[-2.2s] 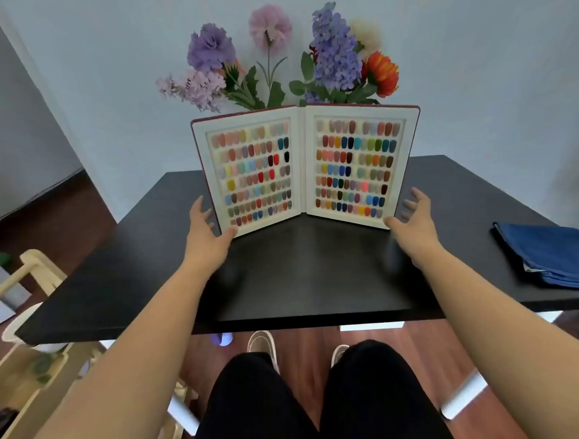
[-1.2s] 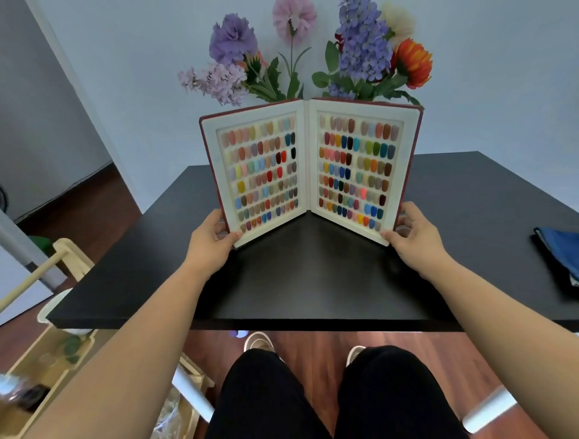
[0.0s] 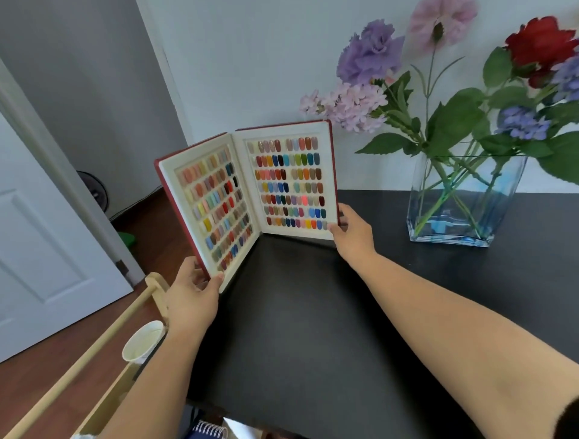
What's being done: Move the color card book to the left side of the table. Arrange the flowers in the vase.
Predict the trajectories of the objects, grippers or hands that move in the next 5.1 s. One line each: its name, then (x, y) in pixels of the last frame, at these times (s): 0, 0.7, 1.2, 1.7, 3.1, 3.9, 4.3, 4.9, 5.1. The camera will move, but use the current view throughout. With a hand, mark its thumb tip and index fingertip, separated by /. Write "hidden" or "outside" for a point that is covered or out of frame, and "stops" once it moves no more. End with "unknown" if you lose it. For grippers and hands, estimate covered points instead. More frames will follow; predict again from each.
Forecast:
nail color card book: (248, 192) (296, 164) (311, 158) (312, 153) stops
purple lilac stem: (568, 77) (568, 77) (568, 77) (568, 77) (568, 77) (568, 77) outside outside outside
pale pink lilac stem: (348, 106) (348, 106) (348, 106) (348, 106) (348, 106) (348, 106) (348, 104) (369, 71) (386, 57)
purple ruffled flower: (370, 54) (370, 54) (370, 54) (370, 54) (370, 54) (370, 54) (375, 57) (399, 35) (410, 29)
left hand: (221, 272)/(206, 259) (271, 222)/(264, 211) (267, 211)/(263, 200) (261, 201)/(257, 191) (343, 227)/(327, 208) (432, 165)/(407, 148) (432, 150)/(407, 149) (438, 126)/(401, 113) (441, 124)/(402, 105)
right hand: (329, 223)/(333, 206) (357, 201)/(358, 185) (366, 200)/(371, 187) (377, 193)/(381, 179) (382, 232)/(375, 218) (568, 134)/outside (572, 101)/(574, 112) outside/(571, 58) (574, 46)/(562, 46)

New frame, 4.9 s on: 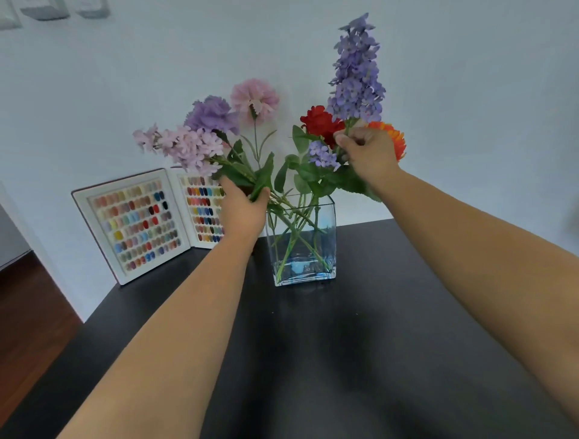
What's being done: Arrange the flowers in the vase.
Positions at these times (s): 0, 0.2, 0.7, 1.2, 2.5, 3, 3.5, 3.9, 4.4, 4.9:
purple lilac stem: (356, 77) (340, 66) (327, 53) (306, 95) (345, 79) (375, 60) (358, 97) (347, 103) (322, 100) (314, 103)
pale pink lilac stem: (184, 148) (199, 135) (233, 81) (253, 98) (293, 90) (324, 58) (326, 100) (313, 97) (289, 94) (283, 99)
purple ruffled flower: (212, 116) (223, 111) (269, 78) (276, 81) (311, 74) (294, 72) (302, 86) (294, 83) hidden hidden
left hand: (264, 187)/(235, 177) (268, 184)/(236, 169) (273, 161)/(259, 137) (284, 181)/(271, 165) (292, 118)/(291, 113) (313, 97)/(307, 105) (312, 128)/(310, 128) (317, 134)/(301, 122) (306, 154)/(284, 147) (316, 153)/(313, 144)
right hand: (340, 136)/(334, 136) (332, 129)/(328, 128) (323, 117)/(317, 116) (308, 153)/(306, 157) (326, 146)/(325, 148) (341, 130)/(341, 138) (329, 160)/(329, 163) (319, 165)/(323, 167) (310, 164)/(316, 160) (314, 168)/(314, 164)

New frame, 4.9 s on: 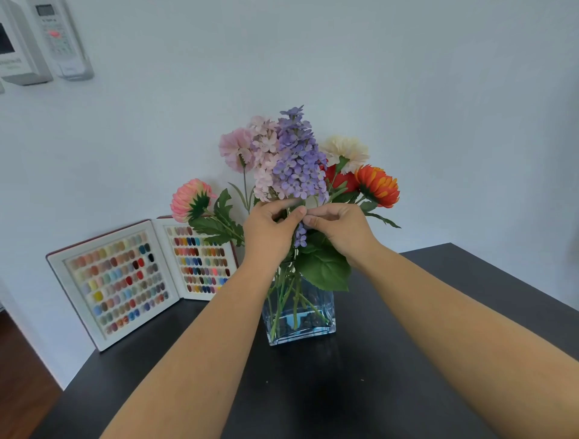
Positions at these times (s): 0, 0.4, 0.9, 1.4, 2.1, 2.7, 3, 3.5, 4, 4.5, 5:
purple lilac stem: (298, 161) (302, 162) (284, 161) (254, 151) (280, 169) (289, 165) (302, 165) (331, 170) (307, 168) stops
pale pink lilac stem: (264, 158) (266, 157) (253, 158) (222, 143) (248, 163) (256, 160) (270, 158) (302, 152) (267, 160) stops
orange chrysanthemum: (376, 186) (376, 186) (375, 184) (378, 118) (336, 112) (333, 157) (344, 162) (373, 181) (368, 188) stops
coral pink chrysanthemum: (193, 200) (193, 200) (193, 200) (193, 200) (193, 200) (193, 200) (193, 200) (193, 200) (193, 200) (193, 200) (202, 186)
left hand: (305, 205)/(300, 196) (302, 211)/(303, 213) (290, 210)/(289, 213) (263, 197)/(258, 205) (286, 212)/(281, 211) (297, 209)/(294, 213) (305, 209)/(300, 213) (319, 215)/(316, 209) (268, 225)/(272, 222) (245, 235)/(237, 239) (266, 237)/(241, 223)
right hand: (304, 220)/(303, 216) (350, 229)/(340, 225) (330, 215)/(332, 219) (347, 170)/(344, 175) (318, 172)/(322, 179) (316, 207)/(317, 208) (318, 214)/(320, 209) (328, 228)/(334, 229) (332, 258)/(345, 262) (325, 243)/(328, 252) (325, 243)/(331, 248)

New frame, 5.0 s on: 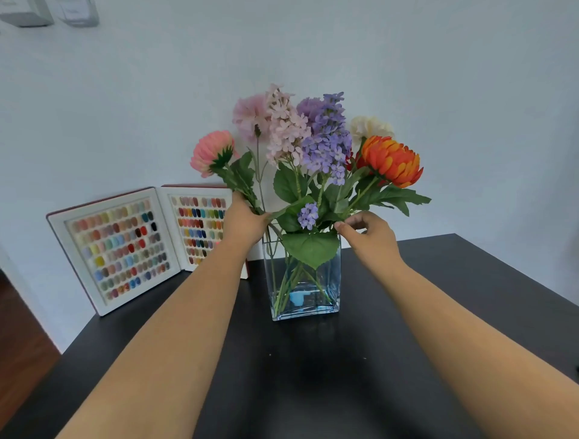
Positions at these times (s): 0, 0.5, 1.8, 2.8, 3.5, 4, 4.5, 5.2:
coral pink chrysanthemum: (214, 153) (233, 93) (220, 125) (241, 142) stops
light pink carnation: (252, 116) (268, 60) (240, 82) stops
left hand: (276, 212)/(250, 196) (269, 181)/(258, 160) (278, 219)/(279, 203) (258, 238)/(253, 222) (269, 241)/(261, 227) (351, 217)/(351, 217) (369, 217)/(368, 186) (359, 213)/(371, 193)
right hand: (338, 222)/(343, 228) (336, 219)/(347, 220) (339, 213)/(347, 218) (335, 241)/(343, 253) (356, 233)/(344, 249) (400, 197)/(397, 199) (382, 172)/(377, 178) (359, 148)/(364, 117)

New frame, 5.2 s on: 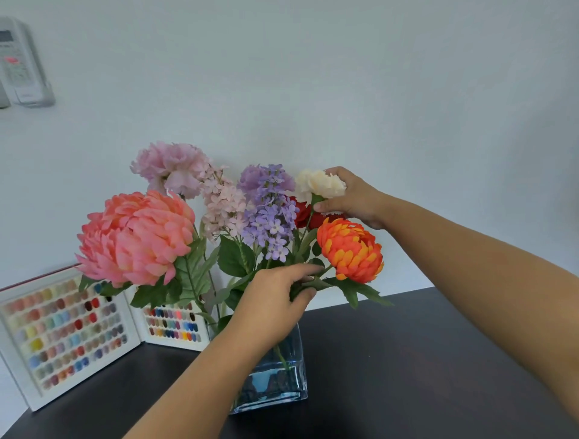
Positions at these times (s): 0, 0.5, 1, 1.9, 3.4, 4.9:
cream carnation: (318, 185) (315, 183) (310, 179) (321, 167) (326, 181) (295, 117)
left hand: (312, 287)/(324, 264) (310, 292)/(325, 267) (310, 294)/(325, 263) (304, 284)/(316, 264) (308, 285)/(304, 263) (254, 290)/(264, 264)
right hand: (315, 211)/(319, 178) (308, 210)/(303, 188) (306, 216)/(306, 203) (318, 208)/(316, 206) (327, 210)/(329, 208) (297, 145)/(320, 112)

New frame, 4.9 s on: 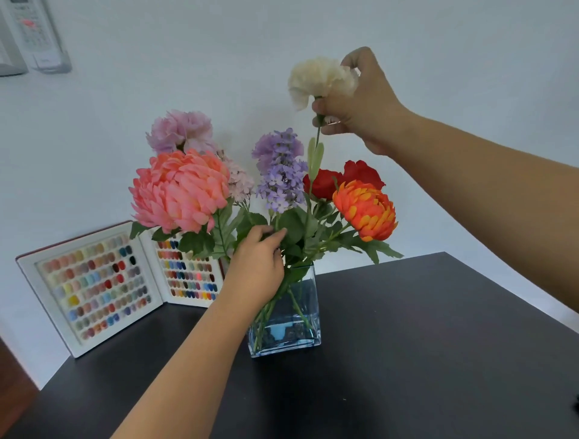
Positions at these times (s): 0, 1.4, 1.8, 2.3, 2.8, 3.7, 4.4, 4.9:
cream carnation: (322, 80) (284, 129) (284, 131) (266, 130) stops
red rose: (362, 175) (362, 175) (362, 175) (362, 175) (338, 144) (380, 58) (299, 149) (326, 157)
left hand: (275, 248)/(283, 225) (290, 216)/(284, 204) (302, 212)/(294, 209) (295, 217)/(291, 219) (290, 218)/(284, 219) (281, 219)/(275, 224) (279, 214)/(273, 221) (289, 224)/(279, 219)
right hand: (320, 109)/(343, 76) (289, 153)/(301, 129) (281, 156)/(291, 137) (364, 183)/(366, 184) (329, 167)/(327, 141) (371, 81)/(376, 56) (302, 172)/(290, 147) (316, 166)/(310, 131)

